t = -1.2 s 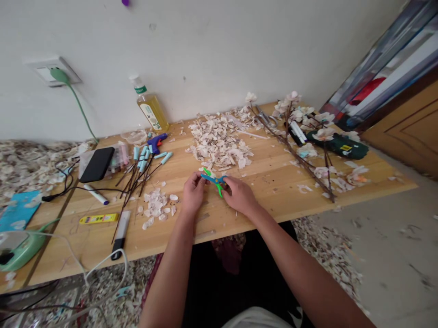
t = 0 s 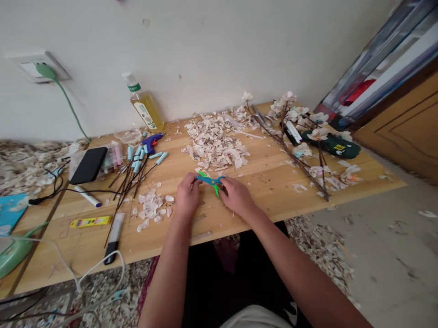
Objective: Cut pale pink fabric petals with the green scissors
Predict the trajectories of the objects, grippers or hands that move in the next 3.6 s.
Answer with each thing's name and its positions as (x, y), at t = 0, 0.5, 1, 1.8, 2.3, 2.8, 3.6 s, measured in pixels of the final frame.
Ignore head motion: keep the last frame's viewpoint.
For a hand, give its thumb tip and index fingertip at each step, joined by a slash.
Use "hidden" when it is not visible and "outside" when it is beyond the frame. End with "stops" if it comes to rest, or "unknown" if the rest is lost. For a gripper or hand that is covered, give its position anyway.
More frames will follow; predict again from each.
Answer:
green and blue scissors: (214, 182) (216, 177) (213, 181) (213, 182) (219, 180) (213, 182) (230, 171)
left hand: (199, 180)/(203, 180) (206, 178)/(207, 178) (204, 177)/(204, 178) (205, 177)/(205, 179) (199, 176)/(201, 176) (201, 180)/(204, 178) (199, 176)/(196, 173)
right hand: (221, 189)/(220, 188) (222, 188)/(221, 183) (219, 192)/(220, 188) (220, 193)/(221, 190) (223, 188)/(222, 187) (220, 192)/(220, 189) (230, 181)/(229, 181)

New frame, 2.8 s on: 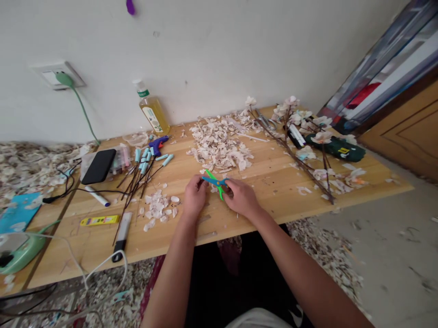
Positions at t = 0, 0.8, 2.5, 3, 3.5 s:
green and blue scissors: (218, 183) (234, 172) hidden (245, 239) (247, 240)
left hand: (206, 181)/(209, 179) (204, 178)/(201, 174) (229, 168)/(228, 153) (232, 146)/(234, 146) (229, 152)/(233, 149)
right hand: (224, 193)/(224, 190) (234, 182)/(233, 183) unknown

